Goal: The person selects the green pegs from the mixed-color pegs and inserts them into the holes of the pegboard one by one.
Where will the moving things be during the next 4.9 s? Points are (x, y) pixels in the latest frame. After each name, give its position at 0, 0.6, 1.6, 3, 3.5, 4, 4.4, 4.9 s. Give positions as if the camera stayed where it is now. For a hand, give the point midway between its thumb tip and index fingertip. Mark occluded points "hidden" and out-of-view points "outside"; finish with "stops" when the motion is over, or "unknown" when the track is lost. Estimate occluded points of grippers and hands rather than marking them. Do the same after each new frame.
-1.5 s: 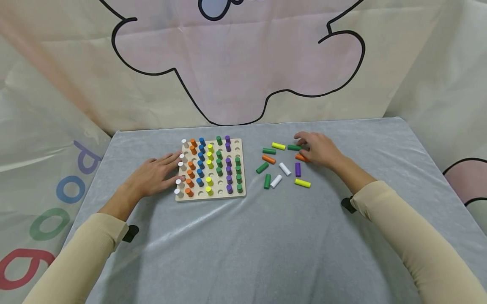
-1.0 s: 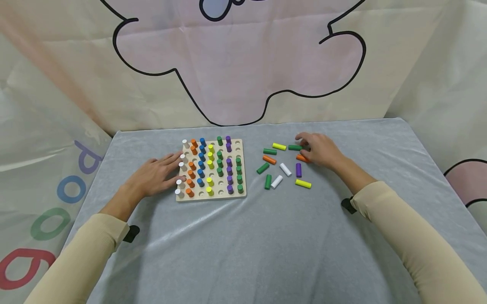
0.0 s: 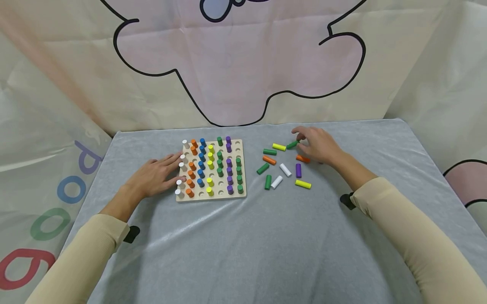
green peg: (292, 144) (291, 141) (265, 138) (240, 147) (238, 149) (238, 153) stops
right hand: (299, 139) (294, 135) (267, 132) (238, 147) (236, 149) (237, 150) (254, 147) (273, 146)

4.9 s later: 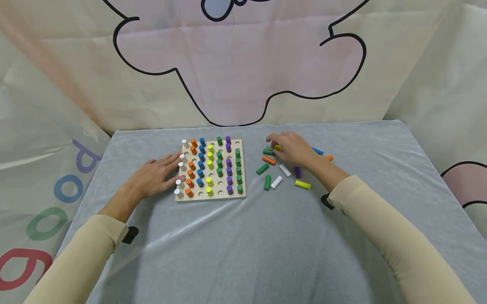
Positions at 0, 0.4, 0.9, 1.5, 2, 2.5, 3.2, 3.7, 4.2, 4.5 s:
green peg: (269, 152) (269, 152) (269, 153) (269, 152) (268, 147) (262, 139) (247, 139) (241, 143) stops
right hand: (273, 147) (274, 151) (274, 152) (274, 150) (273, 143) (265, 136) (247, 135) (241, 138) (239, 141) (238, 141)

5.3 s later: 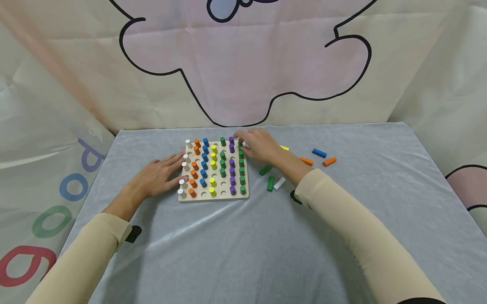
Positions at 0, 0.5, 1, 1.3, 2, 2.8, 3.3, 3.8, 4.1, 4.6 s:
green peg: (266, 170) (266, 170) (266, 170) (266, 170) (267, 169) (266, 162) (267, 148) (263, 140) (259, 137) (249, 133)
right hand: (240, 143) (252, 146) (265, 160) (272, 164) (271, 165) (269, 157) (269, 143) (265, 135) (260, 132) (249, 127)

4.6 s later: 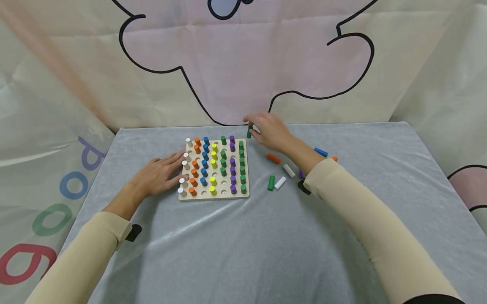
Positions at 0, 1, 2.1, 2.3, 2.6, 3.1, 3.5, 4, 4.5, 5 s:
green peg: (250, 132) (242, 135) stops
right hand: (249, 126) (242, 129) (242, 133) (242, 133) (246, 134) (258, 151) (270, 170) (272, 177) stops

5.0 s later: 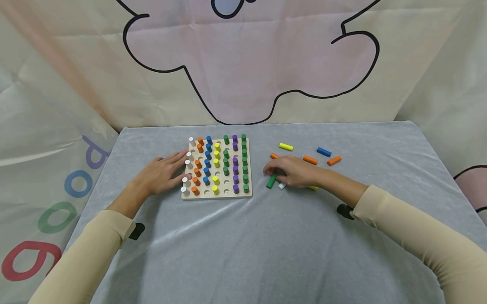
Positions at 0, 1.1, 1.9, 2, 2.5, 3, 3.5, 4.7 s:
green peg: (272, 181) (269, 156) (253, 138) (250, 136) (239, 134) (230, 137) (228, 144) (226, 145)
right hand: (273, 177) (269, 151) (254, 131) (251, 130) (237, 130) (228, 131) (225, 137) (223, 140)

